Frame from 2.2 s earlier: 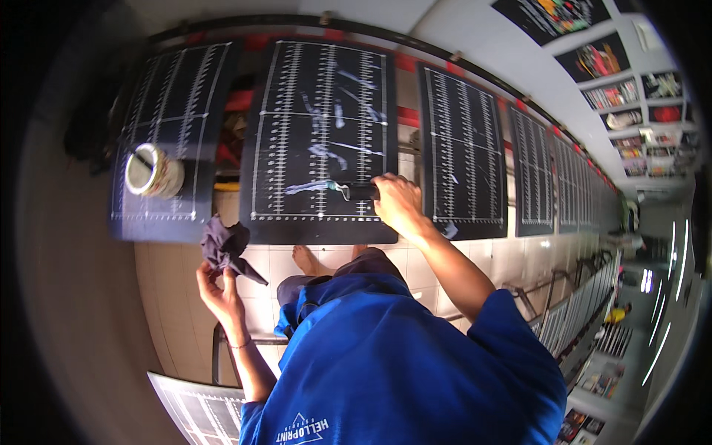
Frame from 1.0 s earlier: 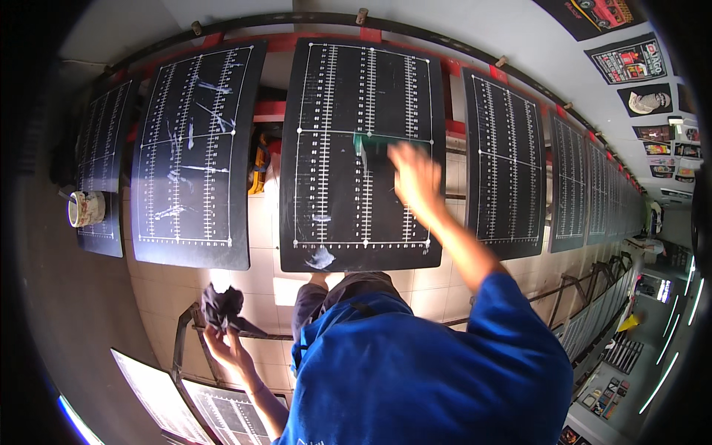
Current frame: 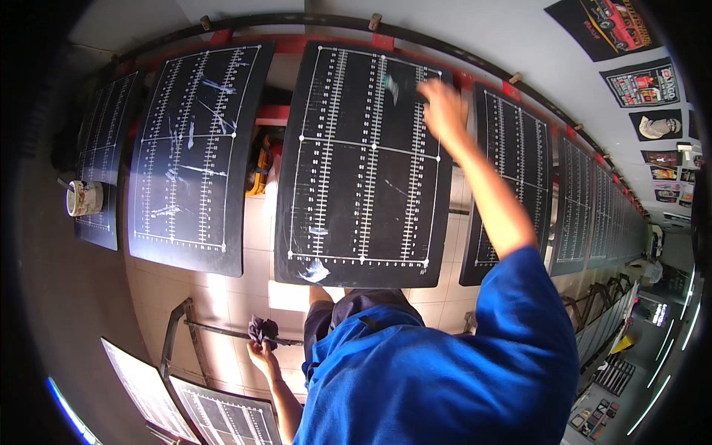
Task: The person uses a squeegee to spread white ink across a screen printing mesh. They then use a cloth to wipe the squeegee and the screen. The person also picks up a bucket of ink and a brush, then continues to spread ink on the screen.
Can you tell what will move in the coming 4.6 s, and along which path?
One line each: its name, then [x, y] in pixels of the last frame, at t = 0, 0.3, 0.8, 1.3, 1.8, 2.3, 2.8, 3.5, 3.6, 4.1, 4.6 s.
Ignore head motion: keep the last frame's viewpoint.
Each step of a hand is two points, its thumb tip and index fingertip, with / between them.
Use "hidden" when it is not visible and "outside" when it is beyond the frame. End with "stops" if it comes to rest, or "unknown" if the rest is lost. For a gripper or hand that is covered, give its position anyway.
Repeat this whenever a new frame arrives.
black squeegee with green blade: [408, 87] [399, 190] [419, 65] [421, 201] [422, 254] [315, 244] [348, 238] [178, 252] [177, 245] [241, 219] [341, 108]
dark purple cloth: [264, 332] [266, 329] [245, 338] [202, 303] [170, 279] [178, 273] [177, 269] [174, 290] [175, 293] [175, 278] [167, 288]
left hand: [264, 341]/[257, 337] [264, 338]/[258, 336] [244, 346]/[238, 344] [198, 309]/[193, 303] [166, 282]/[164, 277] [171, 277]/[169, 272] [172, 273]/[171, 268] [171, 293]/[170, 289] [172, 296]/[171, 292] [170, 285]/[168, 279] [175, 323]/[153, 303]
right hand: [432, 110]/[422, 97] [419, 208]/[408, 182] [441, 79]/[433, 63] [436, 224]/[434, 200] [418, 279]/[428, 268] [294, 261]/[313, 262] [349, 245]/[354, 232] [188, 264]/[180, 247] [189, 261]/[179, 242] [264, 248]/[251, 220] [360, 125]/[354, 104]

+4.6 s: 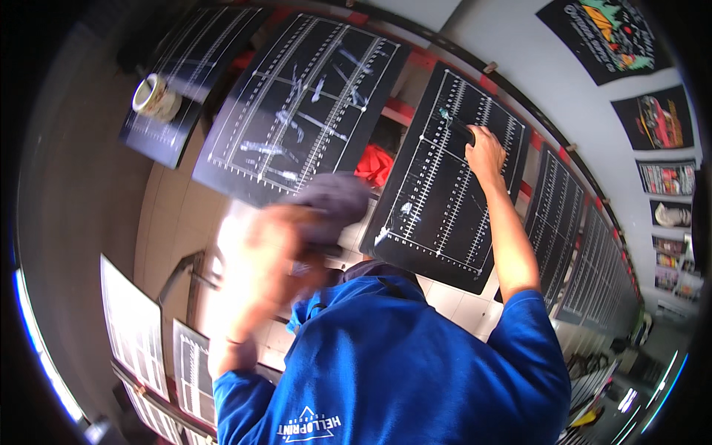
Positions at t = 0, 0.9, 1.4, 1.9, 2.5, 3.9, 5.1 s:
black squeegee with green blade: [458, 127] [397, 230] [408, 250] [474, 272] [458, 191] [491, 190] [467, 262]
dark purple cloth: [330, 208] [449, 361] [396, 380] [415, 363] [386, 357] [310, 280] [227, 226]
left hand: [311, 249]/[304, 218] [452, 377]/[443, 380] [402, 388]/[387, 398] [418, 371]/[403, 378] [391, 363]/[373, 369] [301, 280]/[288, 270] [223, 219]/[215, 213]
right hand: [468, 146]/[469, 128] [422, 230]/[407, 222] [434, 232]/[418, 239] [488, 259]/[476, 266] [480, 191]/[474, 185] [499, 209]/[504, 190] [468, 276]/[469, 268]

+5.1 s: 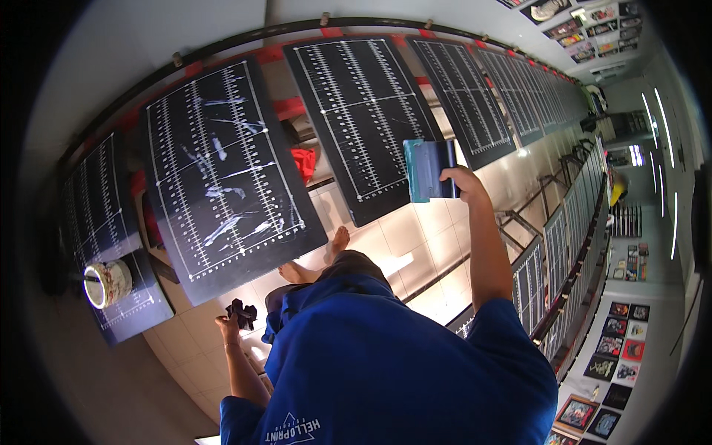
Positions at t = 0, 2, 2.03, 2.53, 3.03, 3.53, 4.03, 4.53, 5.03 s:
black squeegee with green blade: [431, 169] [385, 202] [389, 191] [356, 70] [403, 101] [394, 79] [442, 170] [367, 199] [400, 170]
dark purple cloth: [241, 315] [274, 312] [279, 310] [333, 298] [335, 277] [337, 302] [292, 285] [264, 295] [256, 296]
left hand: [234, 313]/[224, 315] [273, 317]/[271, 317] [280, 316]/[277, 316] [333, 306]/[328, 306] [331, 282]/[330, 284] [332, 307]/[334, 311] [289, 288]/[285, 290] [261, 301]/[257, 299] [253, 308]/[247, 298]
right hand: [441, 177]/[435, 171] [412, 196]/[397, 185] [419, 180]/[403, 169] [377, 76]/[367, 68] [427, 106]/[416, 94] [412, 88]/[404, 76] [447, 187]/[447, 165] [372, 220]/[382, 208] [411, 188]/[410, 178]

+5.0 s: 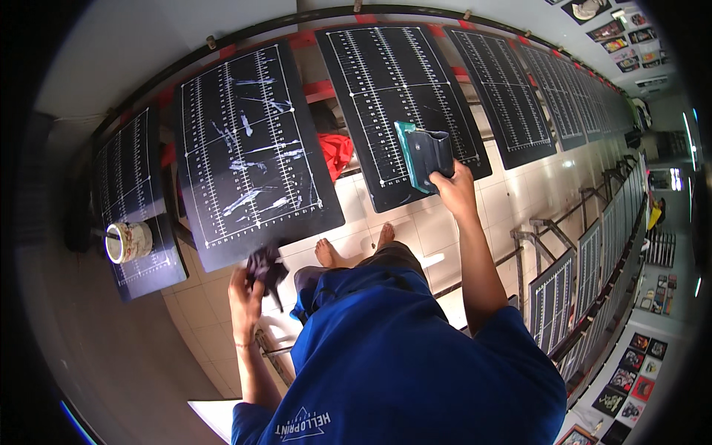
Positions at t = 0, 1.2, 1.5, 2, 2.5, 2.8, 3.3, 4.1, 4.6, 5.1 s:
black squeegee with green blade: [424, 156] [503, 170] [526, 182] [542, 207] [534, 229] [533, 223] [545, 224] [544, 163] [416, 24] [435, 123]
dark purple cloth: [266, 269] [387, 219] [390, 202] [492, 189] [463, 112] [466, 162] [508, 128] [388, 26] [309, 64] [343, 198]
left hand: [261, 280]/[257, 270] [388, 225]/[377, 216] [404, 204]/[394, 195] [490, 198]/[492, 186] [461, 115]/[459, 110] [481, 192]/[479, 187] [505, 136]/[510, 129] [379, 22]/[385, 18] [303, 66]/[296, 57] [335, 207]/[324, 196]
right hand: [434, 175]/[435, 165] [509, 184]/[506, 174] [531, 195]/[527, 186] [542, 219]/[543, 212] [533, 239]/[534, 235] [533, 235]/[532, 232] [544, 234]/[547, 231] [548, 168]/[555, 171] [432, 35]/[431, 23] [449, 132]/[439, 114]

